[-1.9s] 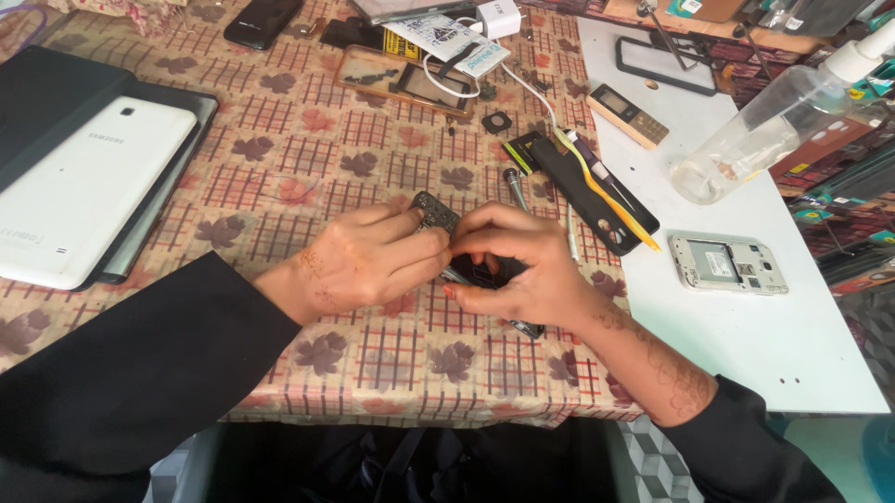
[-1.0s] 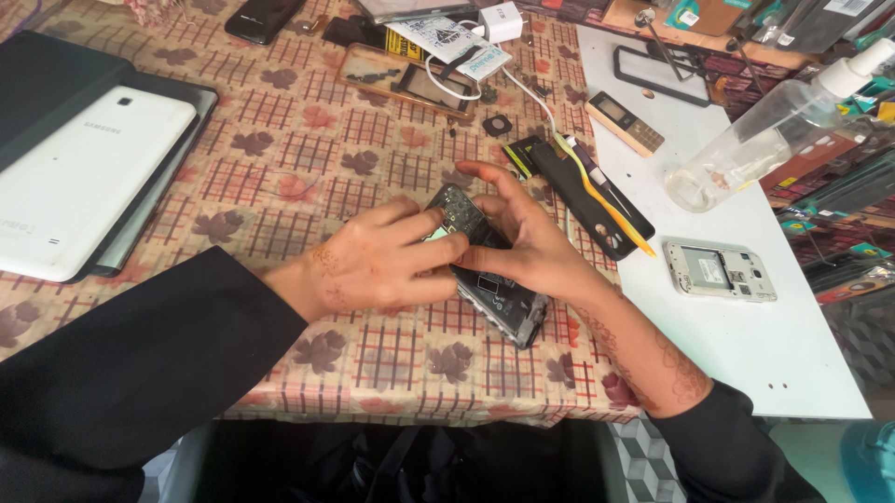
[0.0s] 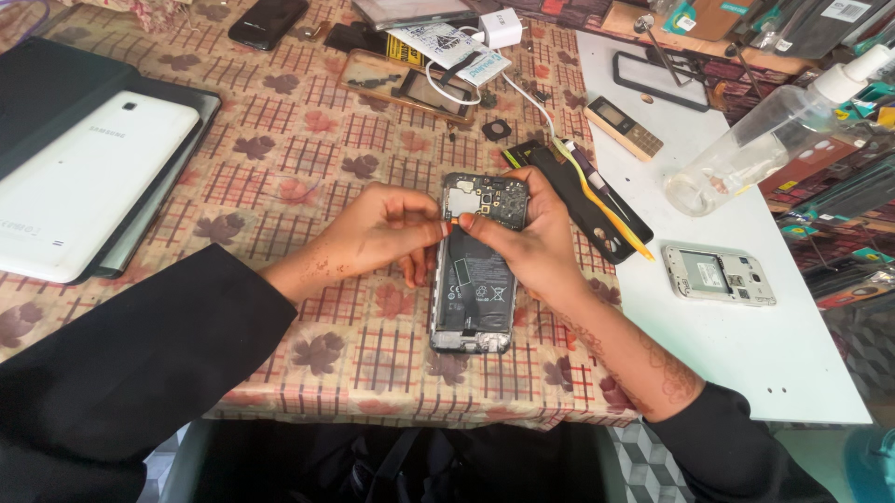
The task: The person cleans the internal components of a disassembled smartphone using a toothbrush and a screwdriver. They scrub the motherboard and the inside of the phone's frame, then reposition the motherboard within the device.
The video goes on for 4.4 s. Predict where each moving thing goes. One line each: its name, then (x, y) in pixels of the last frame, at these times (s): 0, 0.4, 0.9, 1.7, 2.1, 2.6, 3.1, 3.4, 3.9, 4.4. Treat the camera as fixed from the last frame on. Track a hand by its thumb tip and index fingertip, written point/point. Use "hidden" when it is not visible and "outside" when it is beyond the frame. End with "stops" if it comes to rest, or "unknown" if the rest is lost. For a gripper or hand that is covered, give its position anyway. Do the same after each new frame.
opened smartphone with black battery: (477, 264) (469, 274) (466, 278) (465, 280) (467, 280) (467, 279) (476, 285) stops
left hand: (441, 231)/(443, 241) (436, 230)/(433, 243) (427, 222)/(429, 244) (436, 236)/(439, 248) (435, 236)/(437, 251) stops
right hand: (465, 221)/(491, 189) (454, 232)/(478, 199) (450, 233)/(472, 202) (452, 231)/(470, 201) (455, 242)/(472, 200) (457, 238)/(475, 196) (460, 242)/(475, 200) (460, 245)/(476, 202) stops

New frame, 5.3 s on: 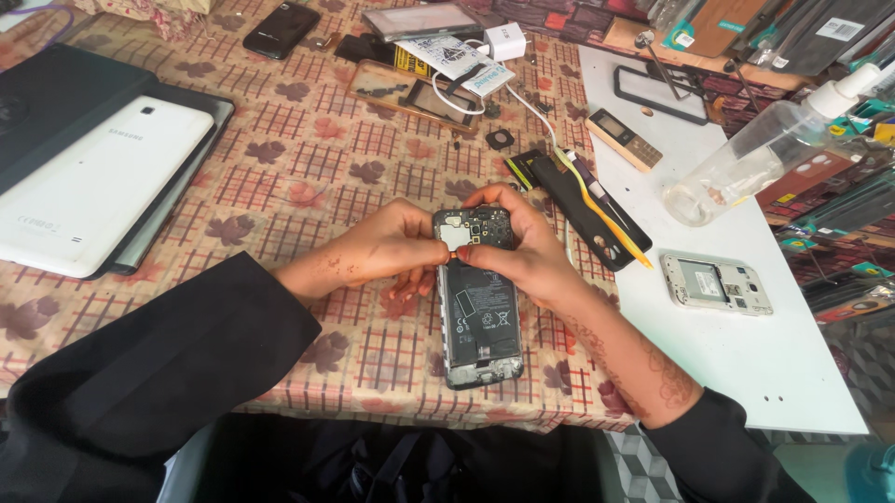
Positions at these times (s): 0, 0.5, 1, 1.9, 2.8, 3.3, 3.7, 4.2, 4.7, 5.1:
opened smartphone with black battery: (478, 296) (478, 298) (478, 305) (467, 301) (473, 307) (479, 312) (481, 314) (482, 316) (486, 320) (487, 327)
left hand: (444, 253)/(441, 269) (446, 249)/(429, 267) (444, 250)/(433, 271) (445, 252)/(427, 270) (439, 248)/(427, 269) (445, 254)/(434, 275) (447, 256)/(437, 277) (450, 257)/(440, 279) (459, 262)/(455, 281) (463, 273)/(461, 289)
right hand: (462, 259)/(466, 210) (461, 259)/(464, 213) (463, 260)/(455, 226) (456, 260)/(451, 221) (463, 260)/(456, 220) (471, 267)/(457, 219) (470, 270)/(458, 220) (473, 272)/(458, 223) (483, 274)/(458, 225) (479, 285)/(455, 231)

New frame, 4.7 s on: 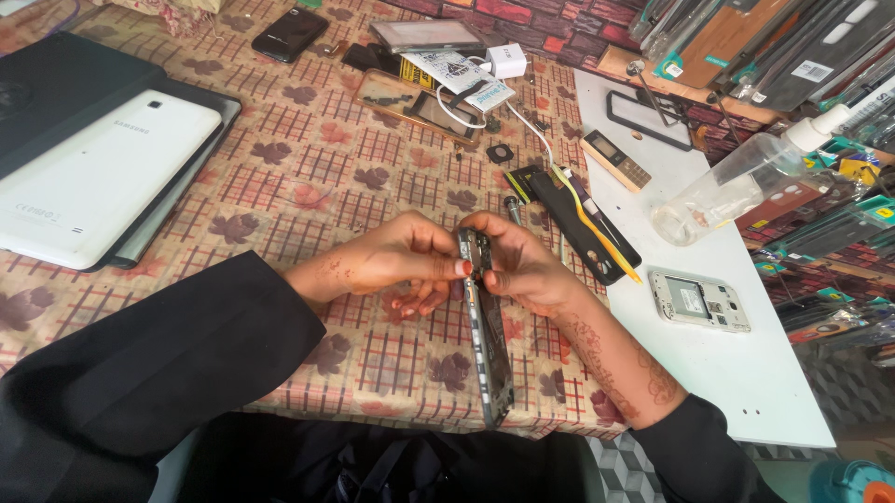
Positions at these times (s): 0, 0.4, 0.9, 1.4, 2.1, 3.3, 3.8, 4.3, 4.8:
opened smartphone with black battery: (485, 326) (486, 333) (478, 334) (464, 320) stops
left hand: (461, 268)/(457, 286) (465, 279)/(461, 294) (460, 271)/(452, 293) (443, 262)/(433, 282) (439, 262)/(422, 278) (451, 267)/(423, 281) stops
right hand: (484, 281)/(460, 232) (479, 291)/(457, 237) (475, 287)/(457, 242) (454, 274)/(452, 235) stops

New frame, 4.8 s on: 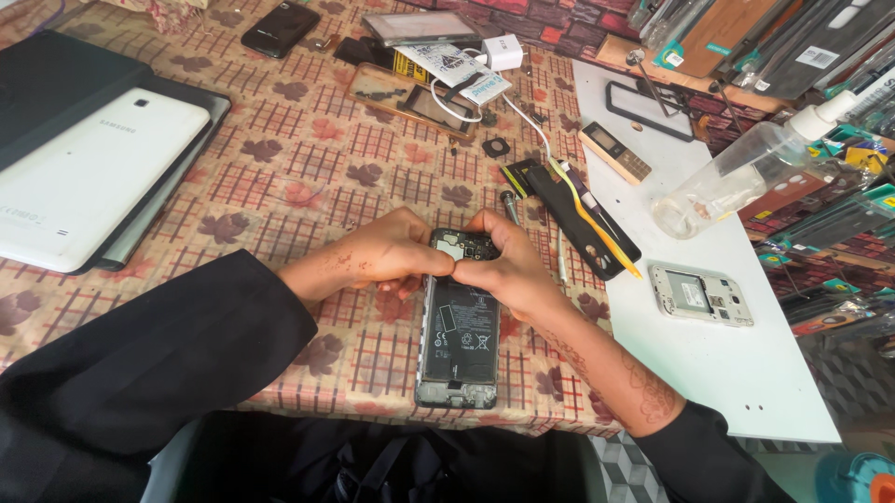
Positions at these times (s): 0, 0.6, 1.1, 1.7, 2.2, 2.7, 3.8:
opened smartphone with black battery: (460, 319) (460, 322) (458, 321) (462, 320) (462, 302) (461, 288) (462, 291)
left hand: (445, 266)/(418, 279) (435, 267)/(415, 284) (439, 264)/(412, 276) (437, 269)/(411, 279) (435, 252)/(425, 264) (424, 249)/(439, 238) (318, 197)/(324, 179)
right hand: (454, 269)/(458, 240) (453, 274)/(452, 244) (450, 273)/(451, 242) (453, 270)/(454, 242) (454, 257)/(460, 229) (452, 248)/(462, 209) (538, 227)/(546, 171)

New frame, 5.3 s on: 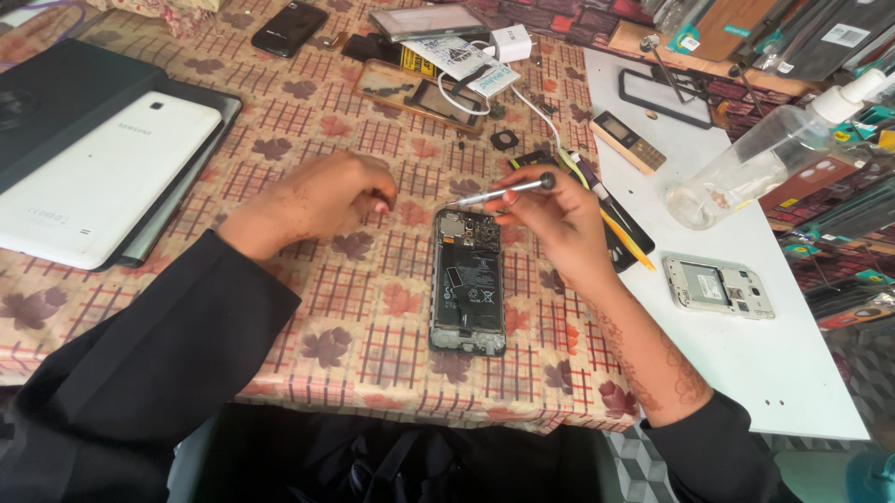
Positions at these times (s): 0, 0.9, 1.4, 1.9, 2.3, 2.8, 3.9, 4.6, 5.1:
silver precision screwdriver: (499, 193) (423, 228) (423, 229) (423, 225) (425, 223) (447, 211) (504, 213) stops
left hand: (378, 213)/(384, 207) (352, 227)/(347, 203) (352, 227)/(347, 200) (353, 227)/(346, 203) (353, 228)/(346, 202) (358, 226)/(358, 203) (417, 279)/(433, 218) (414, 280)/(429, 227) (416, 283)/(433, 234)
right hand: (512, 197)/(507, 181) (446, 242)/(428, 224) (447, 241)/(429, 224) (446, 237)/(429, 222) (449, 235)/(430, 220) (478, 217)/(457, 204) (532, 207)/(513, 200) stops

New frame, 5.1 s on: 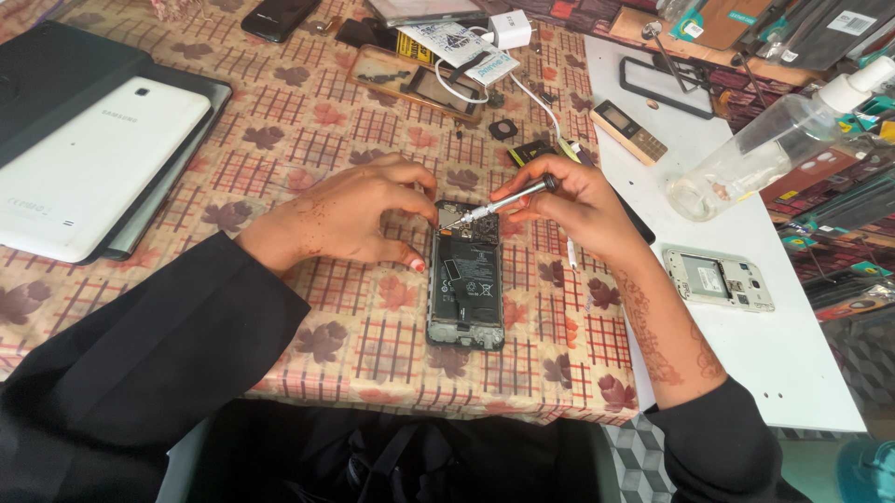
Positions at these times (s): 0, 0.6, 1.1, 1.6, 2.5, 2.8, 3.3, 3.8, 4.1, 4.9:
silver precision screwdriver: (503, 203) (484, 197) (463, 198) (461, 194) (455, 192) (458, 192) (456, 193) (470, 183) (469, 186) (456, 190)
left hand: (416, 273)/(433, 223) (416, 271)/(427, 233) (415, 268)/(427, 235) (414, 271)/(419, 236) (414, 272)/(424, 233) (413, 273)/(426, 233) (414, 272)/(423, 234) (416, 272)/(425, 237) (417, 275)/(423, 239) (429, 231)/(439, 215)
right hand: (533, 194)/(514, 190) (492, 200)/(520, 160) (457, 214)/(481, 162) (444, 211)/(480, 150) (445, 216)/(475, 147) (443, 210)/(474, 146) (450, 217)/(474, 160) (459, 198)/(495, 141) (451, 214)/(498, 153) (448, 202)/(474, 161)

